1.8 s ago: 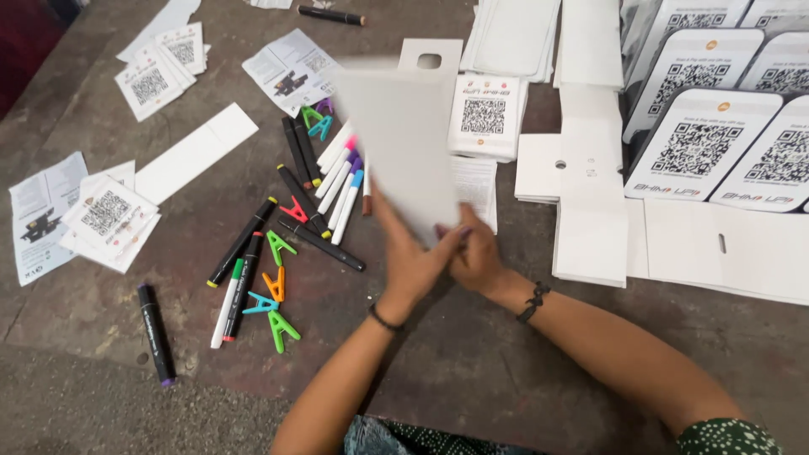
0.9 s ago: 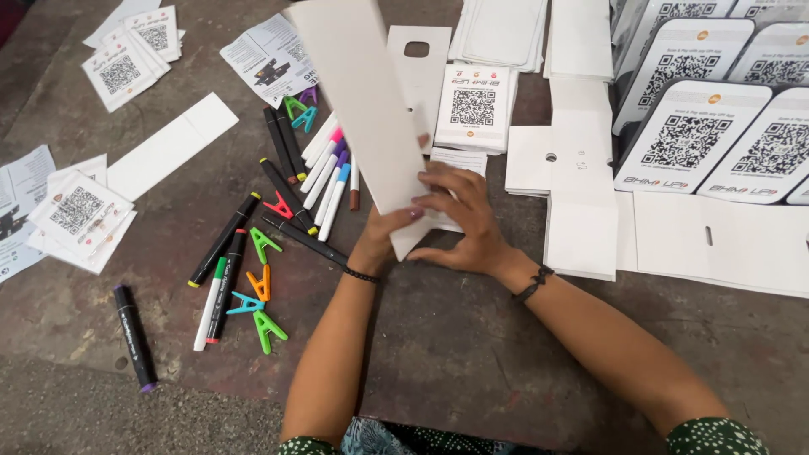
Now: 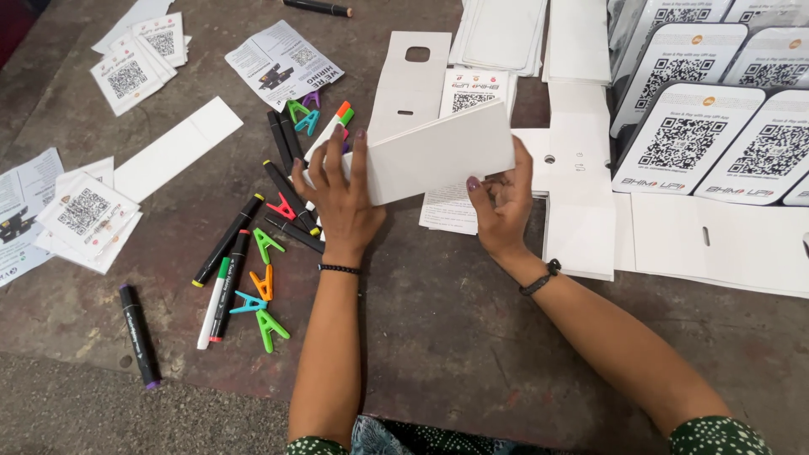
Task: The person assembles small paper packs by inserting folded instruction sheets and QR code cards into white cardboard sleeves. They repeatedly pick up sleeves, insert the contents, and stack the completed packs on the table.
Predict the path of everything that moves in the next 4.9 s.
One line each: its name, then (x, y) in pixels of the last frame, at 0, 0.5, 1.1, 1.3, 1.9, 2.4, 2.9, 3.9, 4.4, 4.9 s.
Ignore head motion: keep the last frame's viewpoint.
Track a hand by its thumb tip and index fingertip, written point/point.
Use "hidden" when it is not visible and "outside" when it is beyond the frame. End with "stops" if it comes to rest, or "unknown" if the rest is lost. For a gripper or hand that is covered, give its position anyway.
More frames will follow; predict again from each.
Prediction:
stack of white cardboard sleeves: (423, 154) (382, 166) (384, 151) (389, 112) (474, 167) (486, 163) (331, 159) (382, 90) (502, 36) (561, 19)
left hand: (368, 188)/(361, 136) (334, 172)/(354, 135) (338, 166)/(308, 137) (380, 178)/(312, 134) (457, 242)/(432, 161) (461, 243)/(439, 170) (389, 210)/(398, 156) (436, 196)/(396, 146) (513, 122)/(485, 91) (539, 67)/(516, 56)
right hand: (473, 180)/(506, 138) (437, 198)/(483, 128) (456, 194)/(486, 135) (440, 205)/(482, 142) (413, 268)/(422, 203) (417, 259)/(428, 200) (423, 218)/(421, 183) (429, 209)/(432, 180) (530, 113)/(541, 99) (568, 68)/(572, 67)

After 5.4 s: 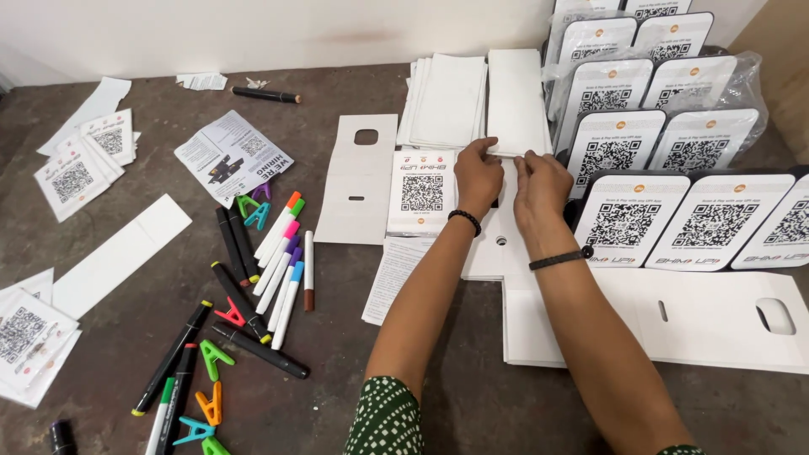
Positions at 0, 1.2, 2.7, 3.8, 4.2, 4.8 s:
stack of white cardboard sleeves: (517, 101) (520, 130) stops
single white cardboard sleeve: (120, 258) (120, 258) (155, 290) (186, 322) (183, 350) (159, 338)
black marker: (231, 246) (231, 246) (231, 246) (256, 274) (246, 283) (227, 300)
black marker: (244, 245) (244, 245) (244, 245) (258, 274) (240, 287) (246, 366)
left hand: (492, 161)/(494, 142) (345, 331)/(344, 322) (247, 282)/(207, 252) (268, 329)/(245, 261) (260, 334)/(240, 272) (219, 283)/(219, 280)
right hand: (529, 152)/(530, 159) (349, 326)/(342, 314) (263, 288)/(247, 263) (297, 330)/(285, 308) (295, 334)/(285, 311) (295, 324)/(292, 300)

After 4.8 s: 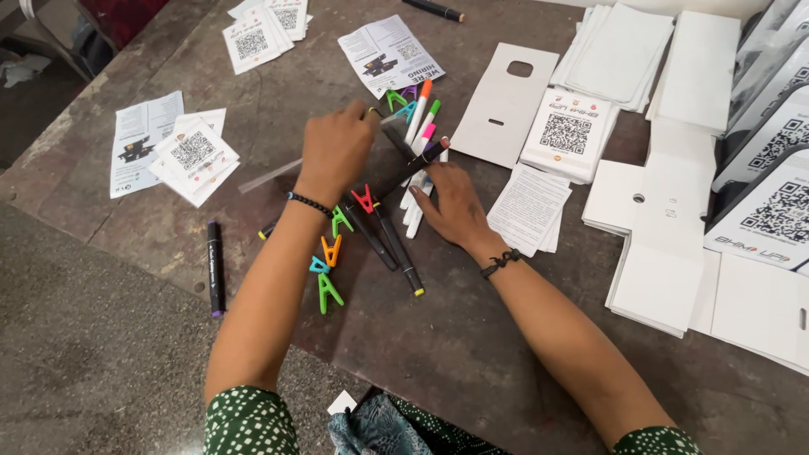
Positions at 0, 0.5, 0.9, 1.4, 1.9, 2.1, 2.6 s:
single white cardboard sleeve: (316, 154) (146, 129) (226, 126) (399, 171) (413, 163) (413, 164) (421, 166)
bunch of QR code cards: (193, 155) (193, 155) (193, 155) (193, 155) (215, 136) (261, 120) (346, 128)
black marker with yellow ends: (269, 229) (269, 229) (269, 229) (269, 229) (269, 229) (354, 119) (371, 125)
left hand: (363, 133)/(364, 130) (162, 153)/(142, 129) (231, 137)/(228, 140) (353, 209)/(383, 179) (265, 150)/(228, 132) (294, 143)/(279, 139) (356, 160)/(309, 131)
right hand: (415, 189)/(419, 167) (415, 193)/(417, 180) (416, 195)/(416, 187) (452, 163)/(459, 123) (423, 185)/(424, 163) stops

